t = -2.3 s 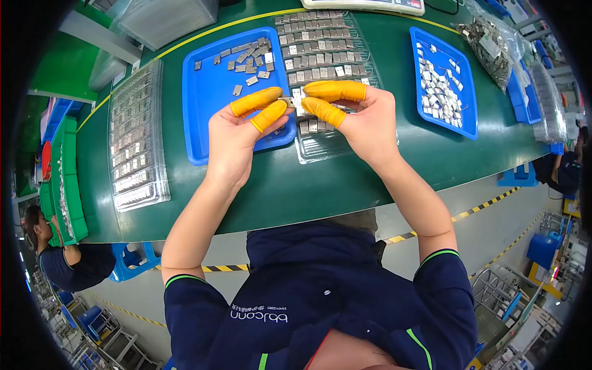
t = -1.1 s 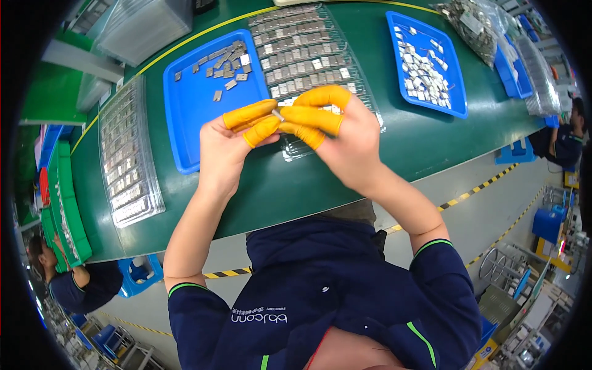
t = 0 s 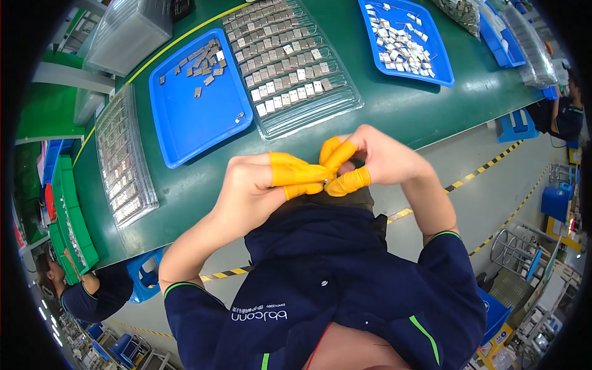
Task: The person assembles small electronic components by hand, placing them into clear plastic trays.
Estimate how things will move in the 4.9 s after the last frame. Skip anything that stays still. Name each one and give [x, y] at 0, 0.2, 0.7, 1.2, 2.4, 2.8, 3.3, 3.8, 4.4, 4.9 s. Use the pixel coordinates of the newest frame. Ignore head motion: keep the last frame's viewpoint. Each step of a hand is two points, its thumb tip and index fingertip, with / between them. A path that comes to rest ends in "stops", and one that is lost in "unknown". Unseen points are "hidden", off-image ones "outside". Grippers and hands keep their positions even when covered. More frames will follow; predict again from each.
small metal shell: [326, 182] [335, 88] [339, 71] [334, 80] stops
small metal shell: hidden hidden hidden hidden hidden [200, 93] [223, 93] [243, 95] [263, 117] [272, 107]
white insert with wire: hidden hidden hidden hidden hidden [418, 23] [417, 28] [302, 57] [269, 115] hidden
left hand: [304, 187]/[318, 170] [302, 114]/[300, 100] [314, 81]/[301, 59] [337, 138]/[329, 90] [167, 80]/[163, 75] [202, 99]/[196, 88] [218, 99]/[218, 84] [228, 101]/[233, 89] [252, 125]/[255, 108] [247, 108]/[250, 94]
right hand: [337, 190]/[326, 180] [341, 118]/[337, 97] [356, 77]/[355, 66] [356, 94]/[351, 84] [412, 30]/[413, 23] [420, 30]/[423, 23] [422, 36]/[422, 28] [313, 60]/[307, 44] [277, 117]/[272, 103] [284, 119]/[281, 105]

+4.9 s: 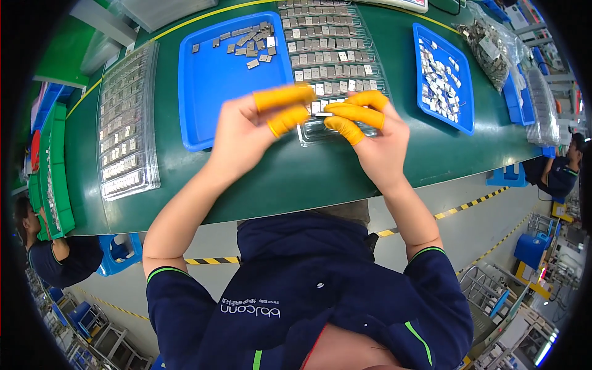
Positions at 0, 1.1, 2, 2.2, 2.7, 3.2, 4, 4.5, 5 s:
small metal shell: [323, 115] [312, 128] stops
small metal shell: hidden [247, 53] [272, 64] [268, 60] [280, 68] [295, 83] [300, 86] [301, 89] [306, 111]
white insert with wire: hidden hidden hidden [428, 88] [431, 57] [306, 76] [310, 81] [307, 88] hidden
left hand: [299, 108]/[303, 93] [247, 64]/[244, 53] [265, 74]/[262, 58] [262, 71]/[259, 57] [270, 75]/[272, 60] [282, 91]/[284, 75] [289, 95]/[291, 80] [283, 97]/[286, 83] [295, 118]/[300, 103]
right hand: [330, 130]/[333, 115] [434, 89]/[438, 86] [439, 96]/[444, 90] [436, 96]/[437, 86] [431, 66]/[432, 56] [319, 81]/[316, 68] [321, 90]/[322, 72] [318, 98]/[317, 86] [314, 127]/[305, 104]

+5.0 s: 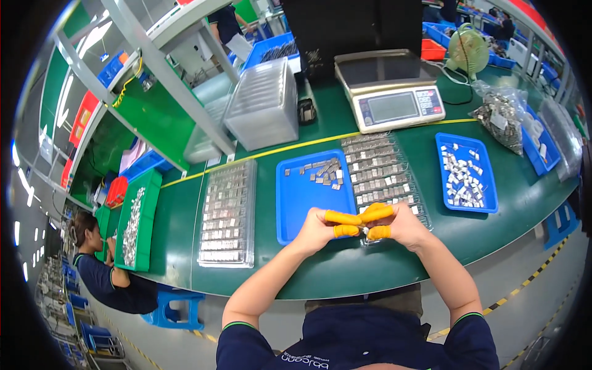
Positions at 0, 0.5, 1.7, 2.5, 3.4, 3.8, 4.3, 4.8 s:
small metal shell: [362, 225] [363, 222] [373, 235] stops
small metal shell: hidden hidden hidden [312, 190] [351, 207] [362, 224] [380, 234] [379, 234]
white insert with wire: hidden hidden hidden [457, 182] [357, 205] [365, 224] hidden hidden
left hand: [354, 230]/[358, 219] [355, 225]/[358, 213] [318, 191]/[317, 176] [322, 193]/[316, 186] [345, 213]/[345, 204] [352, 224]/[353, 214] [321, 193]/[318, 174] [311, 182]/[305, 171]
right hand: [366, 235]/[360, 219] [367, 225]/[367, 216] [464, 192]/[468, 178] [461, 184]/[464, 177] [365, 211]/[364, 203] [367, 226]/[364, 218] [391, 234]/[390, 227] [424, 206]/[423, 197]

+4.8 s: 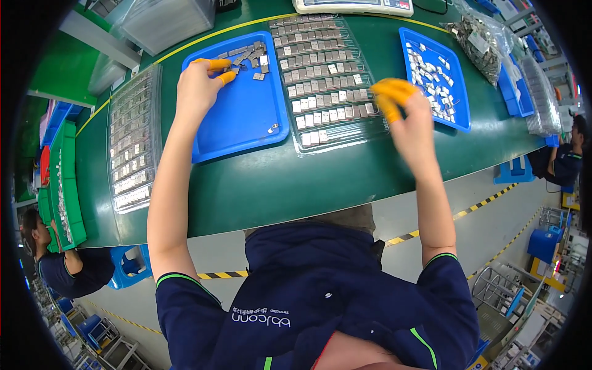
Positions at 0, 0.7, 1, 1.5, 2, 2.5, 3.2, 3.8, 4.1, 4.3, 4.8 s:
small metal shell: hidden [233, 65] [218, 72] [239, 65] [292, 110] [311, 134] [332, 135] stops
white insert with wire: hidden hidden hidden [433, 64] [305, 105] [322, 137] hidden hidden hidden hidden hidden
small metal shell: hidden hidden hidden hidden hidden hidden hidden [237, 69] [218, 60] [240, 68] [257, 65]
white insert with wire: hidden hidden hidden hidden hidden hidden hidden hidden hidden [413, 75] [413, 53]
left hand: [228, 75]/[221, 64] [226, 72]/[221, 66] [212, 80]/[208, 74] [235, 80]/[231, 71] [290, 115]/[292, 106] [303, 138]/[306, 127] [249, 72]/[248, 64] [233, 76]/[228, 67] [230, 61]/[227, 49] [234, 71]/[235, 55] [262, 75]/[260, 63]
right hand: [382, 104]/[382, 93] [429, 90]/[435, 85] [419, 85]/[425, 79] [432, 72]/[438, 63] [319, 109]/[317, 91] [324, 139]/[318, 119] [345, 142]/[344, 134] [422, 84]/[426, 73] [423, 90]/[425, 82] [422, 83]/[426, 72] [416, 61]/[417, 49]

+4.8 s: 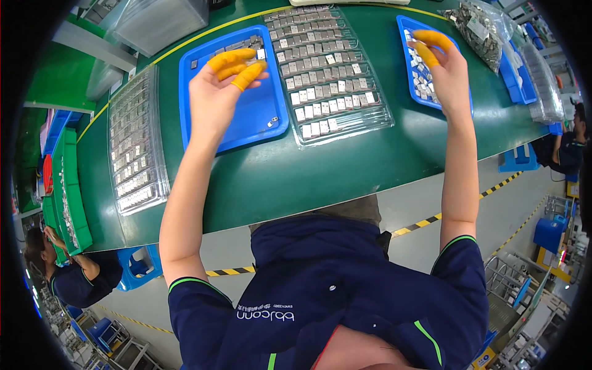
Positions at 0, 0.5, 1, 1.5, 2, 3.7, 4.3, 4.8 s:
small metal shell: [253, 61] [293, 82] [296, 84] [306, 112] [312, 115] [338, 124] stops
white insert with wire: [411, 41] [304, 82] [302, 83] [313, 113] hidden hidden hidden hidden
small metal shell: hidden hidden hidden hidden hidden [231, 61] [250, 70] [294, 94]
white insert with wire: hidden hidden hidden hidden hidden hidden [414, 59] [308, 90]
left hand: [258, 70]/[255, 58] [283, 90]/[284, 75] [287, 97]/[286, 82] [292, 117]/[297, 102] [299, 123]/[304, 108] [225, 69]/[225, 62] [239, 75]/[245, 65] [287, 103]/[286, 87]
right hand: [414, 49]/[414, 36] [312, 84]/[309, 70] [313, 84]/[313, 71] [316, 115]/[309, 98] [315, 126]/[312, 113] [417, 64]/[420, 56] [420, 64]/[422, 55] [324, 90]/[318, 76]

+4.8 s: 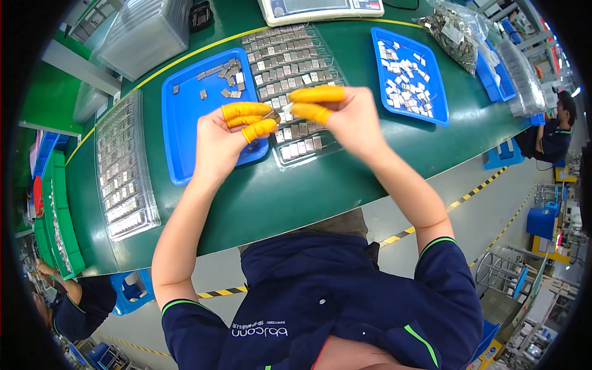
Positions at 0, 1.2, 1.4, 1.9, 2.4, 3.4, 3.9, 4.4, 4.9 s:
small metal shell: [273, 115] [276, 129] [293, 120] [325, 137] stops
small metal shell: hidden hidden hidden hidden hidden [232, 101] [254, 107] [284, 149] [324, 117]
white insert with wire: hidden hidden hidden hidden hidden [398, 70] [314, 78] [291, 150] hidden
left hand: [266, 124]/[265, 108] [269, 139]/[268, 127] [263, 130]/[263, 116] [226, 98]/[230, 92] [205, 91]/[198, 78] [225, 108]/[224, 93] [246, 116]/[245, 102] [268, 151]/[268, 135] [242, 115]/[238, 92]
right hand: [301, 109]/[296, 95] [284, 140]/[283, 127] [303, 133]/[303, 121] [339, 142]/[339, 134] [372, 101]/[372, 86] [403, 75]/[406, 67] [329, 87]/[331, 73] [294, 156]/[287, 137] [333, 126]/[334, 116]

